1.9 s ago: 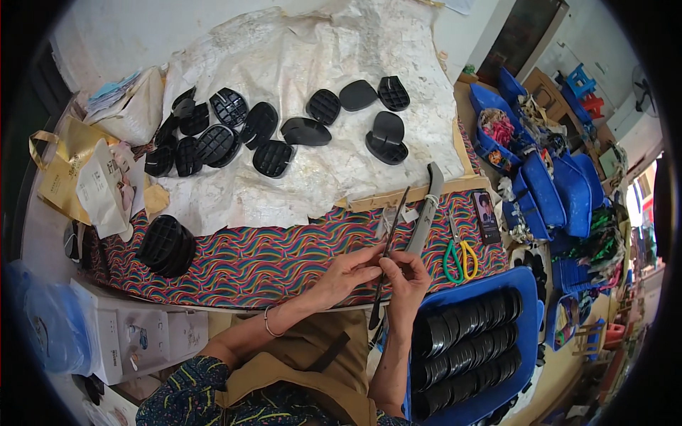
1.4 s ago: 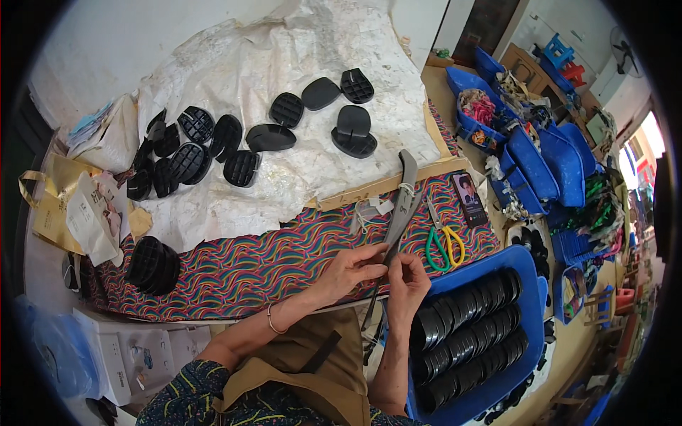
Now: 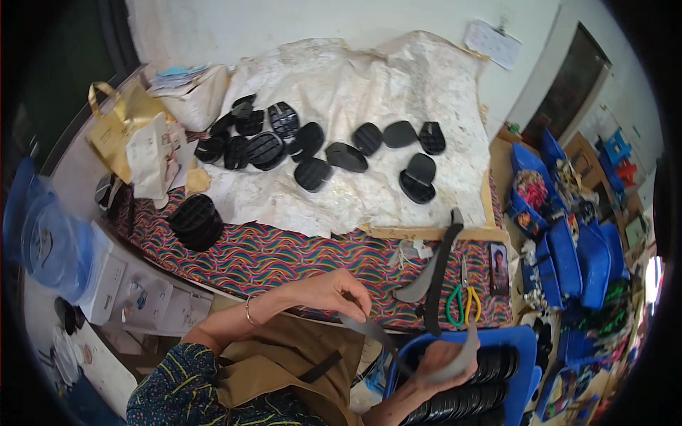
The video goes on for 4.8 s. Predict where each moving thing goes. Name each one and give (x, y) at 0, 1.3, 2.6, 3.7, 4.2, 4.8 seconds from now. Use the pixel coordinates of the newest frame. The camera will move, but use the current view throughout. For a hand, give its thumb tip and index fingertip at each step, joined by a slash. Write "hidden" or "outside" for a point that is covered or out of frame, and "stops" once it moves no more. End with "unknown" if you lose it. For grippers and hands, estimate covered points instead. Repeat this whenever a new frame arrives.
black plastic heel block: (312, 174) (317, 170) (260, 140) (305, 276) (313, 290) (320, 297)
curved glossy black strip with grey backing: (410, 372) (347, 257) (348, 263) (347, 285) (354, 298) (347, 301)
left hand: (362, 320)/(365, 316) (336, 187)/(326, 167) (249, 121)/(253, 123) (308, 269)/(312, 250) (320, 282)/(329, 268) (324, 284)/(330, 279)
right hand: (469, 345)/(463, 341) (347, 224)/(352, 222) (350, 226)/(354, 225) (333, 289)/(338, 280) (349, 296)/(348, 286) (347, 301)/(350, 277)

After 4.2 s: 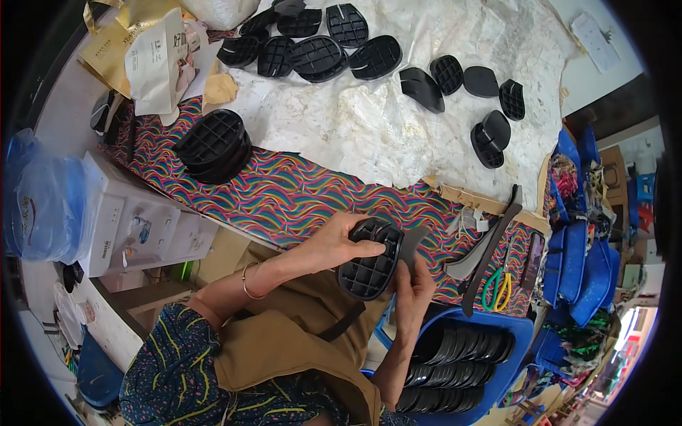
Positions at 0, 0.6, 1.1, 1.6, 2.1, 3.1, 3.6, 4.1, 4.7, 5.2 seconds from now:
black plastic heel block: (370, 259) (372, 263) (372, 263) (390, 249) (402, 252) (409, 257) (407, 268) (335, 289) (348, 292) (368, 310)
curved glossy black strip with grey backing: (406, 266) (402, 273) (402, 273) (411, 273) (417, 274) (426, 280) (433, 272) (370, 275) (398, 302) (399, 306)
left hand: (381, 252)/(390, 231) (382, 251)/(388, 244) (382, 250)/(388, 246) (398, 234)/(398, 235) (407, 232)/(403, 228) (417, 239)/(416, 231) (412, 258)/(406, 238) (362, 294)/(402, 266) (356, 300)/(399, 277) (376, 313)/(395, 297)
right hand: (402, 264)/(401, 250) (399, 270)/(408, 242) (397, 274)/(407, 245) (402, 286)/(399, 272) (403, 289)/(399, 276) (413, 294)/(416, 276) (425, 282)/(423, 267) (376, 285)/(377, 263) (434, 311)/(433, 309) (433, 325)/(437, 311)

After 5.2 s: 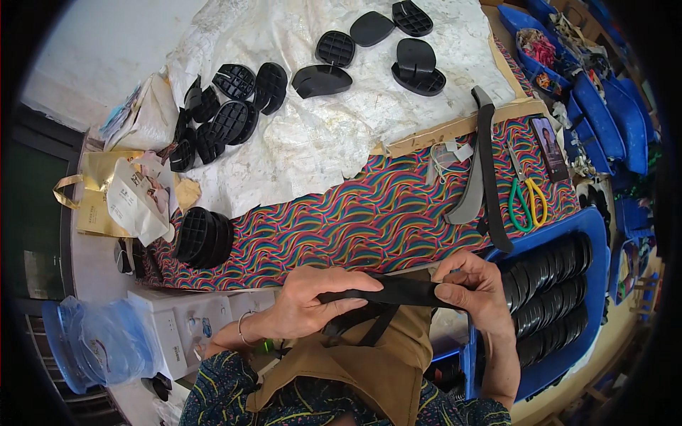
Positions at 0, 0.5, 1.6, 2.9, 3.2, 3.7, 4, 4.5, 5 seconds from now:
black plastic heel block: (350, 309) (360, 308) (396, 247) (404, 250) (409, 253) (405, 256) (406, 257) (408, 259) (401, 268)
curved glossy black strip with grey backing: (386, 291) (370, 279) (394, 206) (407, 220) (414, 224) (400, 213) (405, 224) (407, 221) (409, 229)
left hand: (363, 307)/(371, 285) (362, 291)/(361, 265) (394, 231)/(392, 202) (398, 231)/(392, 209) (405, 238)/(399, 218) (398, 234)/(375, 205) (401, 247)/(378, 219) (407, 241)/(392, 213) (410, 252)/(403, 204)
right hand: (439, 292)/(439, 275) (417, 298)/(414, 290) (416, 272)/(415, 251) (410, 287)/(416, 248) (414, 294)/(422, 248) (446, 268)/(423, 239) (432, 268)/(426, 243) (435, 253)/(433, 234) (432, 250)/(432, 233)

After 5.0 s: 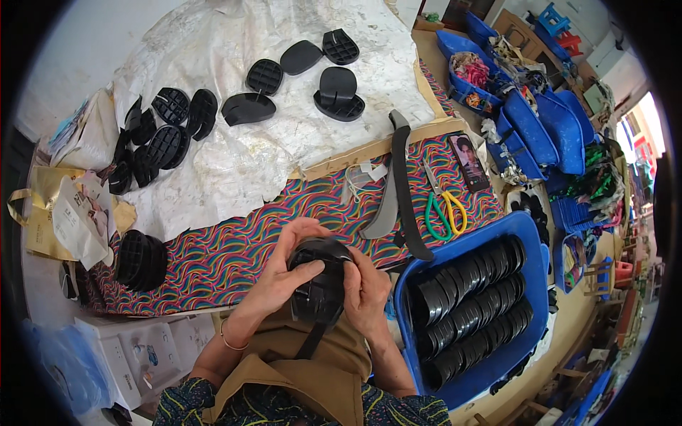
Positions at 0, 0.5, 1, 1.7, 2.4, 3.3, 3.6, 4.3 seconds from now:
black plastic heel block: (319, 281) (350, 262) (354, 267) (347, 279) (319, 297) (322, 275) (325, 276) (333, 273)
curved glossy black strip with grey backing: (323, 245) (365, 225) (365, 230) (356, 241) (328, 266) (328, 237) (331, 237) (336, 241)
left hand: (325, 266)/(316, 223) (313, 262)/(337, 267) (328, 269)/(333, 279) (337, 257)/(338, 244) (329, 288)/(343, 247) (323, 261)/(321, 225) (326, 264)/(322, 227) (334, 262)/(328, 225)
right hand: (347, 263)/(346, 248) (384, 249)/(386, 234) (387, 256)/(386, 241) (380, 266)/(374, 252) (343, 267)/(337, 258) (352, 262)/(350, 239) (354, 261)/(352, 239) (330, 255)/(353, 238)

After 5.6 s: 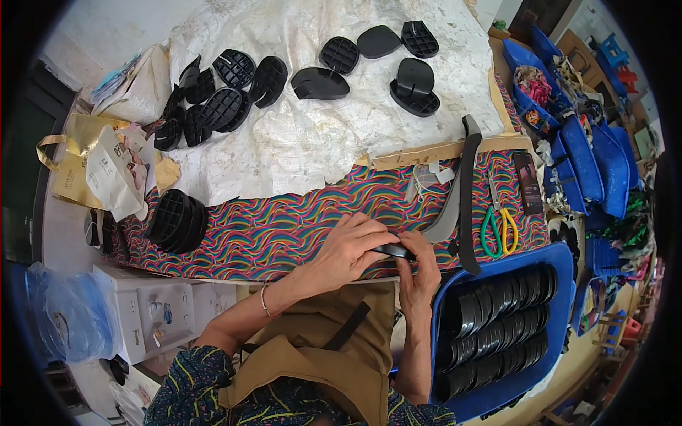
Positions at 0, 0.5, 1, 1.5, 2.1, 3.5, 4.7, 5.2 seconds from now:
black plastic heel block: (390, 253) (387, 249) (379, 238) (391, 233) (395, 228) (406, 232) (402, 225) (401, 225)
curved glossy black strip with grey backing: (392, 249) (389, 244) (381, 232) (393, 229) (397, 222) (409, 205) (403, 220) (402, 221)
left hand: (383, 256)/(395, 236) (383, 253)/(390, 236) (378, 243)/(378, 212) (378, 235)/(384, 218) (384, 226)/(385, 209) (404, 230)/(402, 198) (384, 228)/(402, 206) (389, 230)/(404, 209)
right hand: (397, 259)/(403, 240) (402, 253)/(407, 239) (397, 248)/(404, 232) (399, 242)/(405, 227) (402, 237)/(409, 224) (428, 241)/(419, 226) (414, 233)/(416, 222) (409, 235)/(413, 219)

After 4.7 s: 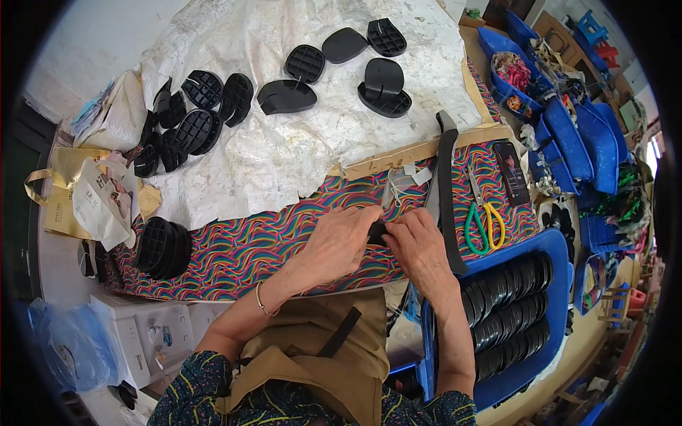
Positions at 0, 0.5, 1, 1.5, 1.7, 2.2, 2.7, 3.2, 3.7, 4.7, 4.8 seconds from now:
black plastic heel block: (378, 233) (377, 233) (375, 234) (379, 235) (380, 235) (378, 232) (380, 238) (381, 241) (353, 248) (352, 264) (356, 267)
curved glossy black strip with grey backing: (378, 228) (377, 229) (376, 230) (379, 230) (380, 229) (379, 225) (380, 232) (382, 236) (356, 242) (353, 218) (357, 223)
left hand: (360, 237)/(376, 214) (365, 239)/(378, 217) (363, 237)/(376, 224) (367, 235)/(380, 222) (369, 234)/(380, 219) (368, 233)/(381, 218) (369, 242)/(384, 225) (363, 244)/(383, 230) (341, 250)/(362, 240) (287, 262)/(325, 271) (299, 275)/(320, 280)
right hand: (391, 239)/(392, 228) (386, 242)/(388, 226) (381, 239)/(387, 231) (393, 238)/(396, 230) (393, 240)/(397, 235) (387, 233)/(394, 233) (394, 245)/(398, 239) (391, 245)/(395, 241) (375, 265)/(375, 268) (398, 263)/(383, 235) (397, 270)/(389, 240)

